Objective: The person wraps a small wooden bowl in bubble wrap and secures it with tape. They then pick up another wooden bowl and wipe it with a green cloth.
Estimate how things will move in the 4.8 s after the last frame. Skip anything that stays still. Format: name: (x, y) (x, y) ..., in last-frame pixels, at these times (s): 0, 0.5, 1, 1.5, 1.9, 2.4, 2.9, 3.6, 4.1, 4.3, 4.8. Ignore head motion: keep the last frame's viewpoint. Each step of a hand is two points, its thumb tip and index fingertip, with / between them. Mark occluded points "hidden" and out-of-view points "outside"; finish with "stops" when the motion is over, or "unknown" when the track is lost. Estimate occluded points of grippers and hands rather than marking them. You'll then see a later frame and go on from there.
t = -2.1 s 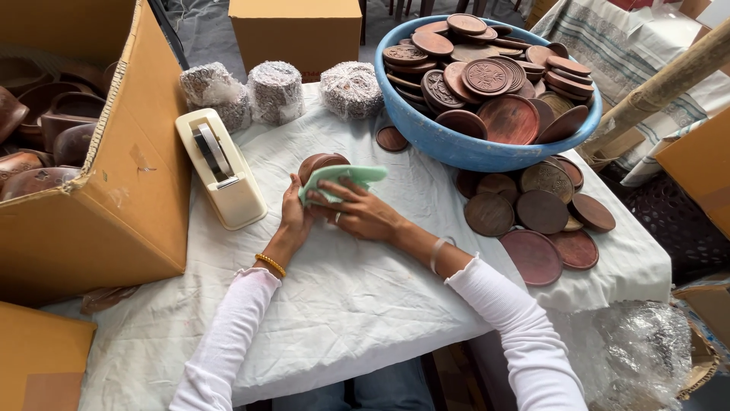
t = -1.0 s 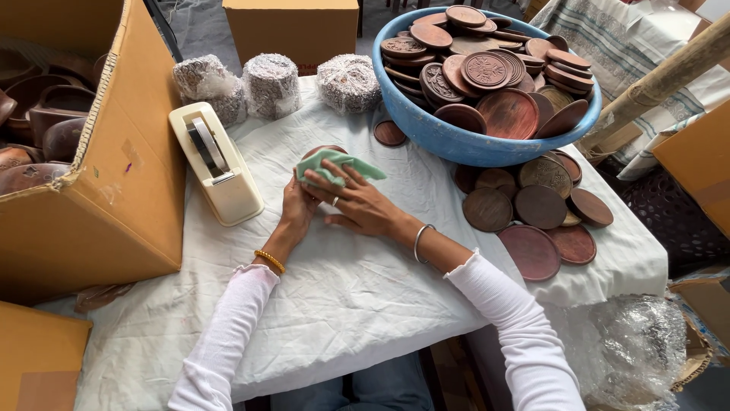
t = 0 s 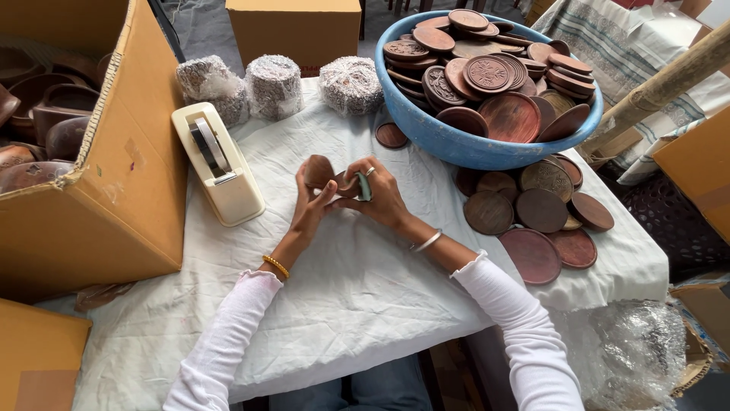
green cloth: (363, 186) (344, 176) (336, 206) (337, 203) (339, 194) (331, 181) (327, 191) (331, 190) (343, 196) (336, 174) (346, 176)
left hand: (331, 182)/(310, 161) (290, 165)/(319, 160) (315, 176)/(329, 155) (315, 172)/(328, 152) (315, 163)/(326, 148) (307, 159)/(328, 147) (319, 162)/(334, 149) (321, 163)/(334, 150) (322, 163)/(335, 148) (306, 156)/(329, 145) (318, 161)/(340, 150)
right hand: (336, 200)/(348, 174) (351, 187)/(343, 167) (331, 210)/(324, 199) (332, 207)/(324, 194) (335, 200)/(326, 189) (346, 197)/(338, 192) (334, 200)/(328, 191) (335, 200)/(331, 193) (340, 201)/(332, 191) (348, 194)/(330, 182) (355, 190)/(352, 183)

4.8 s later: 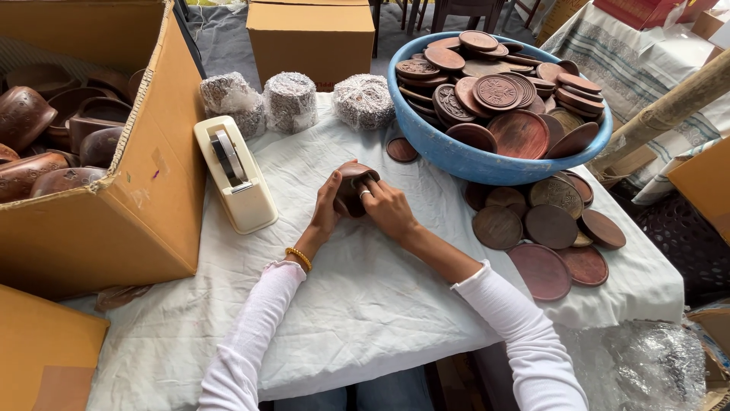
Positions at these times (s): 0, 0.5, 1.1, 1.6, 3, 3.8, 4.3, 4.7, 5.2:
small wooden bowl: (354, 187) (350, 185) (350, 182) (352, 181) (356, 185) (355, 186) (336, 177) (339, 183) (349, 187)
green cloth: (360, 186) (354, 187) (345, 187) (356, 189) (352, 195) (350, 196) (345, 196) (366, 208) (362, 208)
left hand: (335, 170)/(356, 161) (331, 169)/(353, 159) (328, 167)/(349, 159) (335, 169)/(352, 157) (342, 175)/(357, 161) (340, 176)/(355, 162) (309, 165)/(334, 155) (310, 164)/(342, 158) (331, 170)/(352, 161)
right hand: (369, 200)/(366, 193) (364, 199)/(357, 191) (359, 205)/(345, 199) (362, 204)/(362, 193) (364, 214)/(360, 210) (363, 214)/(359, 210) (353, 215)/(333, 204) (370, 204)/(351, 197) (354, 199)/(350, 188)

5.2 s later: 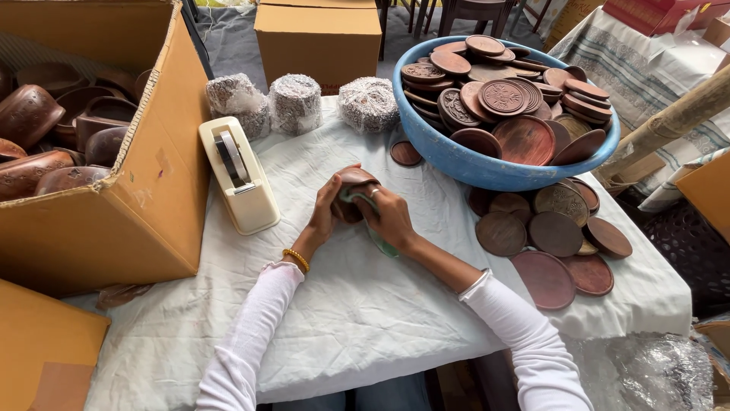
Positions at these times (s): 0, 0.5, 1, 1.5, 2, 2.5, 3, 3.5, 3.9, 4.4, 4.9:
green cloth: (365, 211) (353, 202) (352, 197) (352, 192) (351, 191) (358, 214) (370, 215) (378, 190) (355, 205) (365, 213) (365, 213)
left hand: (335, 174)/(357, 165) (346, 180)/(364, 169) (339, 176)/(359, 166) (335, 174)/(358, 165) (334, 172)/(357, 164) (341, 177)/(360, 164) (345, 192)/(345, 155) (330, 188)/(351, 162) (339, 193)/(352, 158) (352, 200)/(360, 162) (357, 200)/(360, 162)
right hand: (357, 202)/(353, 191) (361, 215)/(359, 214) (361, 218)/(354, 213) (367, 213)/(368, 204) (363, 210)/(360, 187) (354, 217)/(361, 217) (349, 210)/(356, 207) (386, 172)/(377, 176) (369, 217)/(358, 207) (356, 214)/(348, 203) (365, 220)/(361, 211)

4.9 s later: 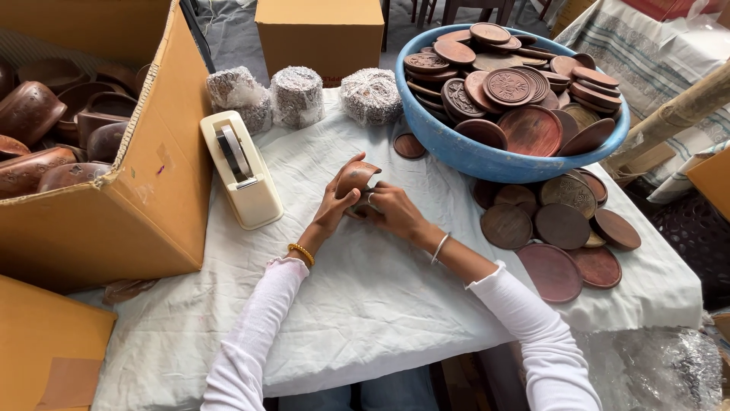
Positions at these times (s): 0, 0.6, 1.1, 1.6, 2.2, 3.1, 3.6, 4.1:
green cloth: (367, 205) (377, 216) (373, 206) (369, 206) (384, 217) (372, 207) (384, 209) (373, 209)

